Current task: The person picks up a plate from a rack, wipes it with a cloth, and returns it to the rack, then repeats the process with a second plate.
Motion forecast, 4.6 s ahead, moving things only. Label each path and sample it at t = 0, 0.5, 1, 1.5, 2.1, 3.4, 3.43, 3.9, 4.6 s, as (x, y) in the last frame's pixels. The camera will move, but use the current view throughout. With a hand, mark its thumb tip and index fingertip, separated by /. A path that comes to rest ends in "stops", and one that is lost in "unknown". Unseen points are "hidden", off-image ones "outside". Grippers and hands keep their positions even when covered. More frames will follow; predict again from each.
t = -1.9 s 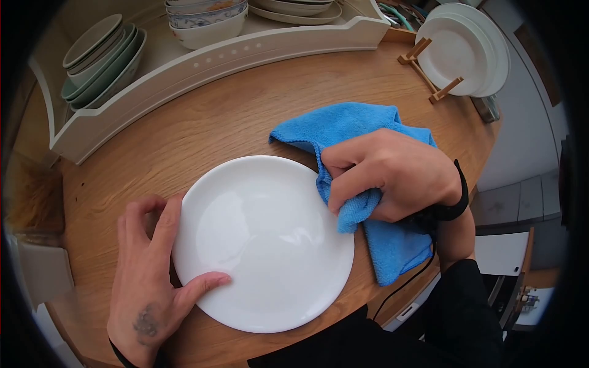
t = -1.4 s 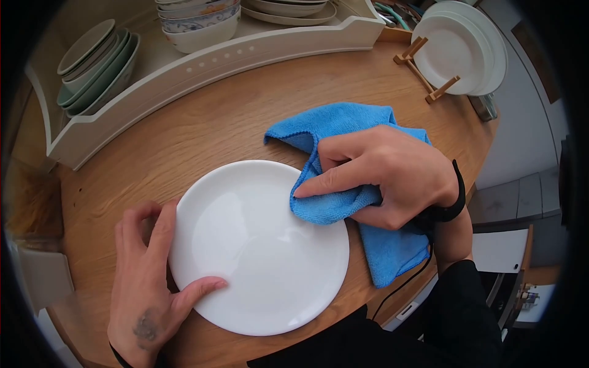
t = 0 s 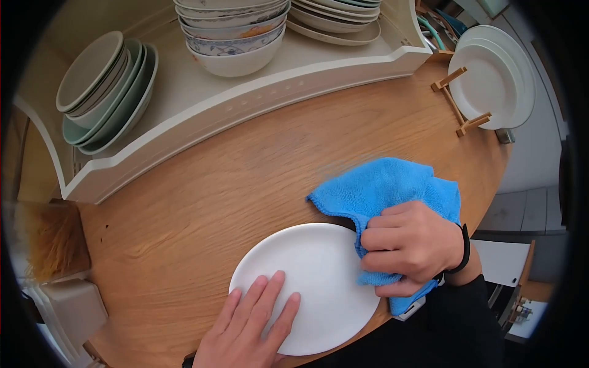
blue microfiber cloth: (391, 207) (394, 206) (398, 229) (376, 223) (367, 224) (366, 225) (365, 226) (361, 244) (375, 258)
left hand: (281, 353)/(302, 300) (288, 349)/(284, 296) (296, 355)/(280, 300) stops
right hand: (377, 284)/(371, 263) (371, 269)/(358, 248) (375, 268)/(363, 256) (328, 278)/(307, 266) (327, 269)/(299, 255) (340, 277)/(307, 264) (340, 279)/(306, 266) (357, 295)/(334, 289) (345, 321)/(338, 308)

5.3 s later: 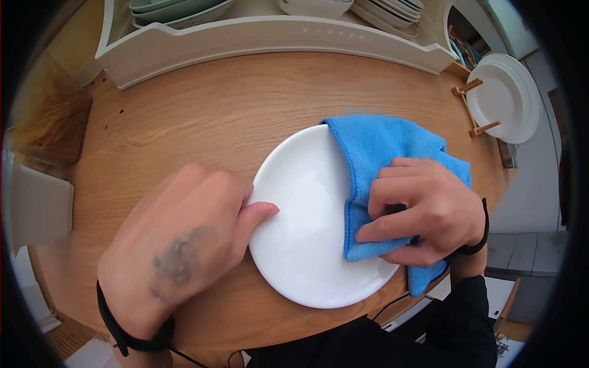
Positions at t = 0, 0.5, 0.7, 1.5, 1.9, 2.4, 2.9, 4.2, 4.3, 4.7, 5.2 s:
white round plate: (326, 216) (331, 219) (330, 218) (312, 223) (322, 221) (324, 222) (324, 223) (325, 226) stops
blue microfiber cloth: (396, 175) (399, 175) (398, 175) (367, 187) (371, 181) (371, 188) (374, 180) (368, 203) stops
left hand: (266, 207)/(233, 210) (271, 209)/(234, 218) (271, 206)/(234, 213) (270, 204)/(224, 214) (269, 209)/(229, 218) (271, 212)/(229, 224) (272, 209)/(231, 219) (268, 216)/(220, 224) (268, 211)/(221, 222) stops
right hand: (386, 252)/(368, 233) (376, 259)/(345, 233) (386, 256)/(361, 233) (342, 273)/(316, 264) (343, 263)/(319, 255) (353, 287)/(308, 279) (342, 251)/(285, 236) (363, 310)/(309, 321) (354, 304)/(299, 311) (354, 308)/(303, 317) (351, 298)/(290, 315)

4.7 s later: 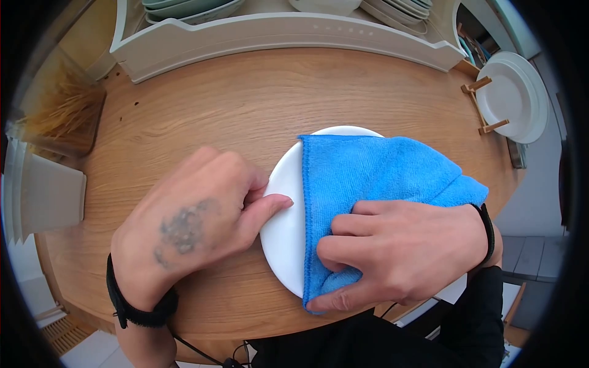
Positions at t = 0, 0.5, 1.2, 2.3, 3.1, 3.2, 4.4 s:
white round plate: (337, 216) (338, 217) (336, 220) (344, 216) (345, 219) (344, 220) (349, 218)
blue microfiber cloth: (375, 193) (374, 192) (375, 164) (407, 163) (388, 156) (385, 157) (400, 151)
left hand: (281, 201)/(237, 210) (281, 197)/(236, 206) (280, 185)/(252, 198) (287, 185)/(255, 205) (293, 189)/(259, 202) (290, 191)/(257, 203) (294, 191)/(262, 199)
right hand: (362, 297)/(311, 304) (359, 287)/(299, 302) (343, 227)/(275, 221) (364, 193)/(332, 160) (370, 204)/(364, 202) (362, 206)/(353, 205) (361, 188)/(343, 174)

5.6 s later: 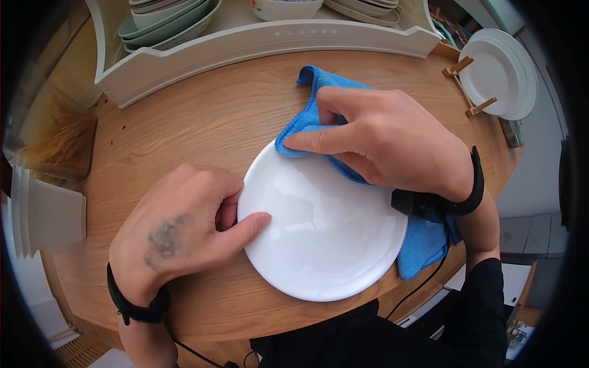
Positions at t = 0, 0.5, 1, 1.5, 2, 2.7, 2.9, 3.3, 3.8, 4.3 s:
blue microfiber cloth: (364, 152) (354, 141) (359, 157) (353, 145) (386, 165) (381, 164) (388, 179) (386, 151) (380, 149) (390, 169)
right hand: (336, 148)/(290, 146) (305, 195)/(267, 175) (295, 145)/(286, 135) (273, 181)/(264, 173) (306, 146)/(293, 134) (295, 162)/(297, 155) (315, 135)/(326, 136) (311, 163)/(297, 148) (295, 178)/(278, 157) (344, 135)/(320, 119)

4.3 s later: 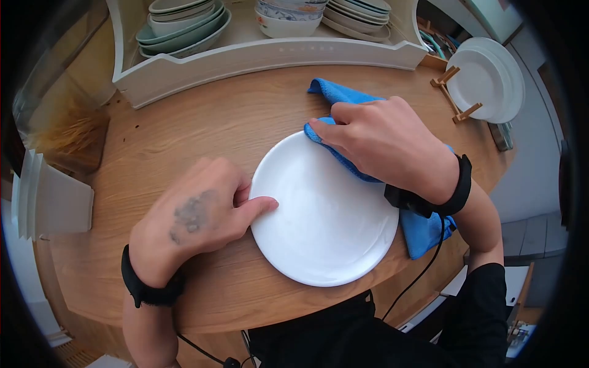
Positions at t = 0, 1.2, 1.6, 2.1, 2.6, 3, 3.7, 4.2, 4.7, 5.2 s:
blue microfiber cloth: (379, 166) (392, 167) (366, 139) (383, 141) (379, 158) (378, 179) (415, 152) (408, 175) (402, 148) (373, 142)
right hand: (338, 137)/(318, 123) (349, 138)/(359, 137) (309, 170)/(306, 162) (344, 155)/(333, 146) (357, 226)/(319, 217) (362, 276)/(322, 268) (397, 190)/(383, 184) (401, 238)/(383, 233) (371, 174)/(347, 163) (314, 174)/(300, 165)

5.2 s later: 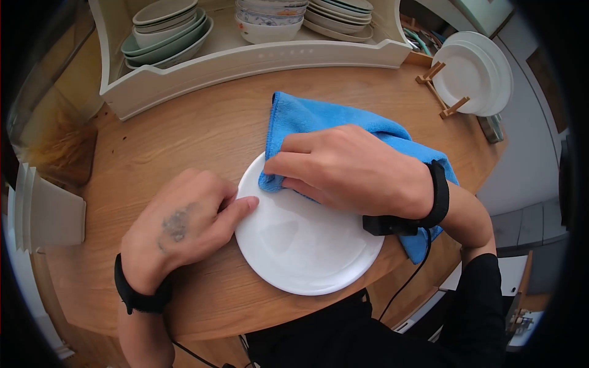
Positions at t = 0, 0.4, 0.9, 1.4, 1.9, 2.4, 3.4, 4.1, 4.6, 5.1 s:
white round plate: (310, 217) (309, 221) (311, 221) (310, 218) (310, 220) (312, 219) (312, 222) (318, 220) (306, 225) (326, 208)
blue microfiber cloth: (354, 143) (338, 159) (366, 159) (369, 150) (362, 145) (376, 156) (361, 135) (411, 157) (421, 195) (435, 179)
left hand: (257, 204)/(218, 218) (243, 192)/(224, 212) (259, 197)/(226, 209) (262, 201)/(230, 209) (261, 213)/(219, 218) (264, 211)/(223, 218) (266, 210)/(229, 214) (271, 206)/(232, 216) (271, 204)/(238, 215) (305, 160)/(284, 154)
right hand: (297, 177)/(282, 169) (285, 224)/(279, 216) (342, 226)/(340, 221) (319, 189)/(319, 184) (284, 153)/(284, 149) (333, 146)/(328, 137) (312, 155)/(302, 152) (391, 216)/(374, 201) (393, 269)/(386, 248) (395, 215)/(391, 208)

